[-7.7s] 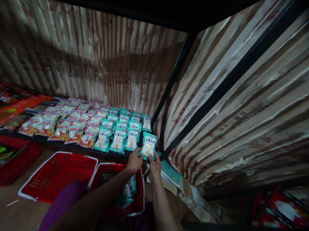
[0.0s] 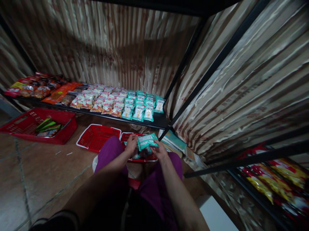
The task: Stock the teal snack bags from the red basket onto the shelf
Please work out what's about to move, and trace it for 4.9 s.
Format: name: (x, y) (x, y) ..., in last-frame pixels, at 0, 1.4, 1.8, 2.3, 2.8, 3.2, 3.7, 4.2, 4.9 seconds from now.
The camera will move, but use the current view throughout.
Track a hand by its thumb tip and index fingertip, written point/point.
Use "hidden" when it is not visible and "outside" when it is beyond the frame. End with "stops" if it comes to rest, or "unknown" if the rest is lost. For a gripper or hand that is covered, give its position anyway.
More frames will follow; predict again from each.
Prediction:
teal snack bag: (147, 141) (145, 137) (144, 137) (145, 138) (146, 137) (149, 136) (147, 136) (147, 136) (143, 136)
left hand: (137, 137)/(138, 136) (144, 133)/(142, 133) (142, 131)/(141, 133) (143, 132)/(141, 132) (144, 133)/(142, 132) (147, 138)/(145, 135) (145, 139)/(144, 135) (143, 138)/(145, 130) (143, 136)/(143, 135)
right hand: (153, 140)/(154, 141) (147, 140)/(148, 136) (146, 141)/(146, 136) (149, 137)/(147, 136) (150, 136)/(149, 135) (152, 134)/(151, 134) (151, 135)/(150, 134) (150, 134)/(151, 132) (152, 135)/(154, 131)

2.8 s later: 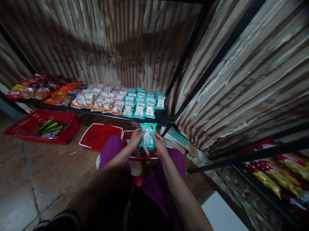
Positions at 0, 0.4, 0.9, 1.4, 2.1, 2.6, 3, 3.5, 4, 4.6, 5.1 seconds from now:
teal snack bag: (148, 135) (151, 134) (149, 134) (149, 134) (145, 134) (147, 140) (148, 142) (147, 143) (150, 142) (143, 136) (144, 137)
left hand: (146, 131)/(144, 130) (149, 136)/(147, 133) (146, 137)/(145, 133) (145, 136)/(147, 128) (145, 135)/(145, 133) (144, 143)/(146, 139) (142, 132)/(142, 130) (142, 126)/(141, 132) (151, 140)/(149, 139) (143, 134)/(141, 134) (142, 134)/(141, 136)
right hand: (152, 134)/(151, 133) (154, 132)/(153, 132) (153, 132)/(152, 132) (151, 132)/(153, 129) (154, 132)/(155, 129) (155, 129)/(156, 131) (155, 130)/(155, 131) (153, 131)/(153, 132) (155, 129)/(156, 132) (152, 136)/(151, 137) (152, 141)/(154, 140)

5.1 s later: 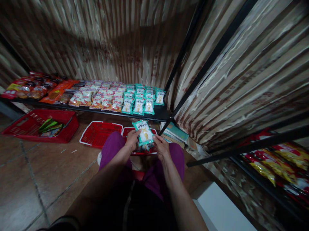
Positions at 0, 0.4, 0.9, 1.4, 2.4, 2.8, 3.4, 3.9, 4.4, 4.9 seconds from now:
teal snack bag: (144, 132) (143, 132) (143, 133) (147, 136) (152, 136) (156, 125) (163, 106) (166, 101) stops
left hand: (142, 129)/(141, 132) (141, 129)/(140, 131) (143, 130)/(140, 131) (146, 134)/(146, 132) (150, 140)/(148, 137) (153, 130)/(151, 127) (159, 110)/(157, 109) (161, 108)/(159, 103) stops
right hand: (152, 137)/(154, 136) (148, 140)/(152, 138) (152, 139)/(152, 138) (156, 139)/(152, 137) (156, 137)/(155, 136) (160, 128)/(159, 126) (166, 110)/(169, 109) (168, 105)/(171, 103) (168, 104)/(170, 102) (166, 105)/(167, 103)

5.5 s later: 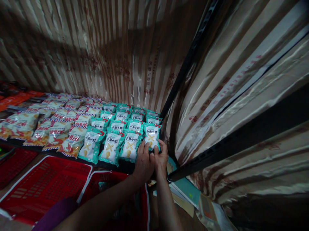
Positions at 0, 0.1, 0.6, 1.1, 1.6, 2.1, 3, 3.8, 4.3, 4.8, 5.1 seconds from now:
left hand: (151, 154)/(149, 143) (151, 154)/(149, 144) (154, 152)/(151, 143) (154, 150)/(151, 141) (153, 150)/(150, 141) (152, 149)/(149, 141) (152, 152)/(149, 142) (151, 130)/(146, 122) (150, 118)/(148, 115) (151, 114)/(149, 112) (151, 116)/(149, 113)
right hand: (156, 146)/(158, 141) (156, 146)/(158, 141) (155, 147)/(159, 140) (155, 148)/(158, 140) (154, 148)/(158, 140) (153, 148)/(157, 140) (158, 148)/(161, 140) (167, 127)/(162, 125) unknown

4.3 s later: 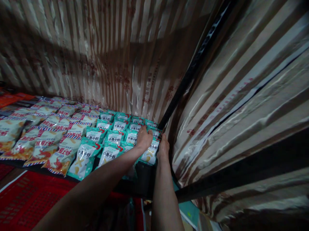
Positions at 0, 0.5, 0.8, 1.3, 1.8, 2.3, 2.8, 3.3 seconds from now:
teal snack bag: (151, 152) (151, 152) (151, 152) (151, 152) (150, 150) (150, 149) (151, 146) (153, 146)
left hand: (150, 130)/(147, 126) (150, 125)/(147, 122) (150, 127)/(147, 124) (149, 127)/(148, 124) (147, 155)/(149, 145) (148, 167)/(146, 155) (151, 155)/(143, 146) (154, 148)/(147, 141)

